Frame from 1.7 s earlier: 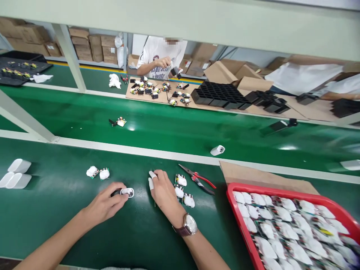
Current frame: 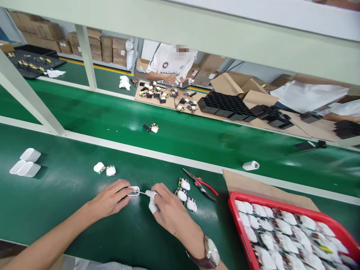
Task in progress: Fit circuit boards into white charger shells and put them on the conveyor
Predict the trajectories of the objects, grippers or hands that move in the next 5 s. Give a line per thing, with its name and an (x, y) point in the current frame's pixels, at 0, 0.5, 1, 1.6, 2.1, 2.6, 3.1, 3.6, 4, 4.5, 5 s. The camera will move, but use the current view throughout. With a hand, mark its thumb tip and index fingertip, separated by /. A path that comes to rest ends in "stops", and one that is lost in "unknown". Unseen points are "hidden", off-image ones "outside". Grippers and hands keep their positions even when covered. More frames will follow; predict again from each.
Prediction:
white charger shell: (133, 191) (144, 195) (178, 193) (137, 132) (146, 143) stops
metal tweezers: (143, 194) (150, 179) (152, 178) (159, 185) stops
white charger shell: (30, 155) (30, 155) (30, 155) (30, 155) (36, 151) (116, 182) (120, 182) (120, 183) (121, 183) (122, 187) (124, 189)
circuit board with white padding: (111, 171) (111, 171) (111, 171) (111, 171) (111, 171) (134, 177) (133, 177) (132, 184) (132, 188) (128, 188) (127, 189)
left hand: (129, 197)/(136, 192) (130, 198)/(138, 199) (129, 175)/(130, 176) (112, 139)/(112, 132) (44, 148)/(43, 143) (124, 187)/(124, 176) (124, 193)/(122, 172) (117, 190)/(123, 172) (122, 189)/(123, 171) (122, 191)/(125, 173) (124, 194)/(127, 174)
right hand: (157, 198)/(151, 202) (155, 189)/(150, 182) (159, 190)/(150, 181) (160, 192)/(152, 187) (121, 183)/(120, 176) (141, 187)/(134, 180) (135, 184)/(136, 172) (137, 190)/(134, 179) (139, 194)/(135, 183) (139, 197)/(129, 187) (134, 197)/(127, 187)

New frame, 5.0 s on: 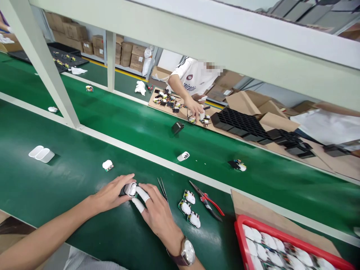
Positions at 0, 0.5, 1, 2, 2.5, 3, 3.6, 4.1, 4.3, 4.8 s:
metal tweezers: (164, 191) (164, 191) (144, 191) (143, 188) (152, 184) (171, 191) stops
white charger shell: (130, 189) (133, 188) (137, 187) (138, 186) (141, 186) (155, 188) (153, 138) (157, 137) stops
white charger shell: (46, 155) (46, 155) (46, 155) (46, 155) (46, 155) (46, 155) (46, 155) (45, 155) (44, 155) (57, 160)
circuit board with white padding: (52, 110) (52, 110) (52, 110) (52, 110) (52, 110) (52, 110) (52, 110) (52, 110) (52, 110) (125, 137)
left hand: (129, 194)/(135, 175) (127, 195)/(135, 192) (130, 191)/(133, 183) (130, 191)/(133, 181) (129, 193)/(135, 188) (134, 183)/(135, 182) (136, 138)/(135, 134) (79, 140)/(71, 132) (51, 156)/(41, 151) (65, 158)/(61, 161)
right hand: (139, 199)/(134, 188) (145, 194)/(145, 182) (155, 203)/(147, 203) (151, 196)/(147, 203) (164, 197)/(155, 193) (143, 200)/(147, 184) (166, 195)/(158, 187) (157, 190)/(153, 181) (127, 163)/(125, 153) (124, 138)/(124, 137)

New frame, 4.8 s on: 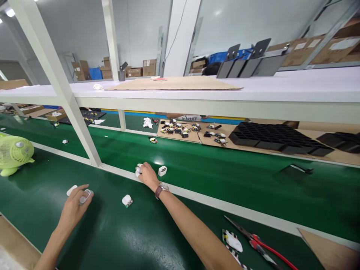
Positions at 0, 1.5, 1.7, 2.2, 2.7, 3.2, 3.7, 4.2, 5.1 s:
metal tweezers: (191, 227) (191, 227) (191, 227) (191, 227) (191, 227) (191, 227) (173, 230) (169, 230) (167, 234)
white charger shell: (85, 197) (155, 226) (156, 226) (158, 226) (161, 230) (161, 226) (163, 228) (161, 227) (161, 224)
circuit board with white padding: (138, 171) (161, 214) (159, 213) (161, 210) hidden hidden hidden hidden hidden
left hand: (91, 195)/(88, 198) (154, 236)/(159, 213) (154, 236)/(160, 214) (154, 241)/(160, 217) (152, 238)/(157, 217) (153, 238)/(159, 222) (158, 238)/(161, 230) (157, 238)/(158, 224) (160, 239)/(159, 223)
right hand: (139, 172)/(139, 171) (172, 248)/(165, 233) (172, 248)/(163, 234) (161, 244)/(156, 230) (161, 238)/(154, 231) (163, 240)/(157, 224) (188, 247)/(178, 237) (182, 247)/(178, 252) (188, 263)/outside

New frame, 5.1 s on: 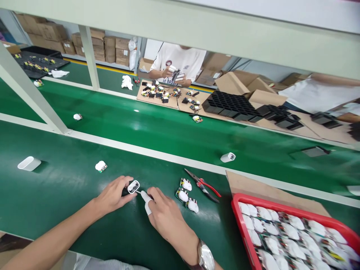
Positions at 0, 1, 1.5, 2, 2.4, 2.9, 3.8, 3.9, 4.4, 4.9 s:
metal tweezers: (139, 193) (154, 178) (167, 185) stops
white charger shell: (133, 187) (143, 188) (157, 177) (147, 132) stops
white charger shell: (29, 164) (29, 164) (29, 164) (29, 164) (29, 164) (40, 168) (127, 184) (128, 185) (128, 186) (131, 188)
circuit board with white padding: (78, 117) (78, 117) (78, 117) (105, 146) (131, 175) (125, 180) (139, 188) (137, 188) (132, 187) (132, 188)
left hand: (133, 192)/(133, 181) (131, 192)/(136, 193) (135, 172)/(135, 174) (119, 130)/(119, 123) (130, 178)/(136, 168) (45, 164)/(45, 156) (125, 190)/(131, 170) (127, 190)/(133, 172) (128, 192)/(133, 172) (126, 193)/(134, 175)
right hand: (154, 204)/(150, 210) (163, 189)/(156, 187) (157, 185)/(152, 176) (165, 187)/(156, 178) (151, 189)/(144, 180) (124, 181)/(127, 181) (142, 193)/(139, 184) (142, 194)/(137, 185) (139, 194)/(135, 186) (133, 196)/(130, 188)

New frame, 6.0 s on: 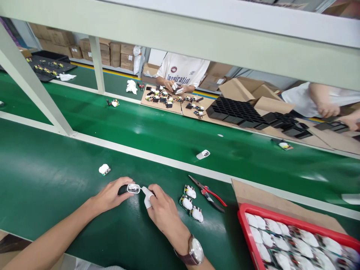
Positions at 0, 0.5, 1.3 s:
metal tweezers: (141, 188) (142, 187) (175, 192)
left hand: (130, 193)/(133, 181) (132, 195)/(138, 190) (130, 177)/(130, 177)
right hand: (153, 197)/(146, 200) (155, 194)/(149, 197) (154, 192)/(149, 181)

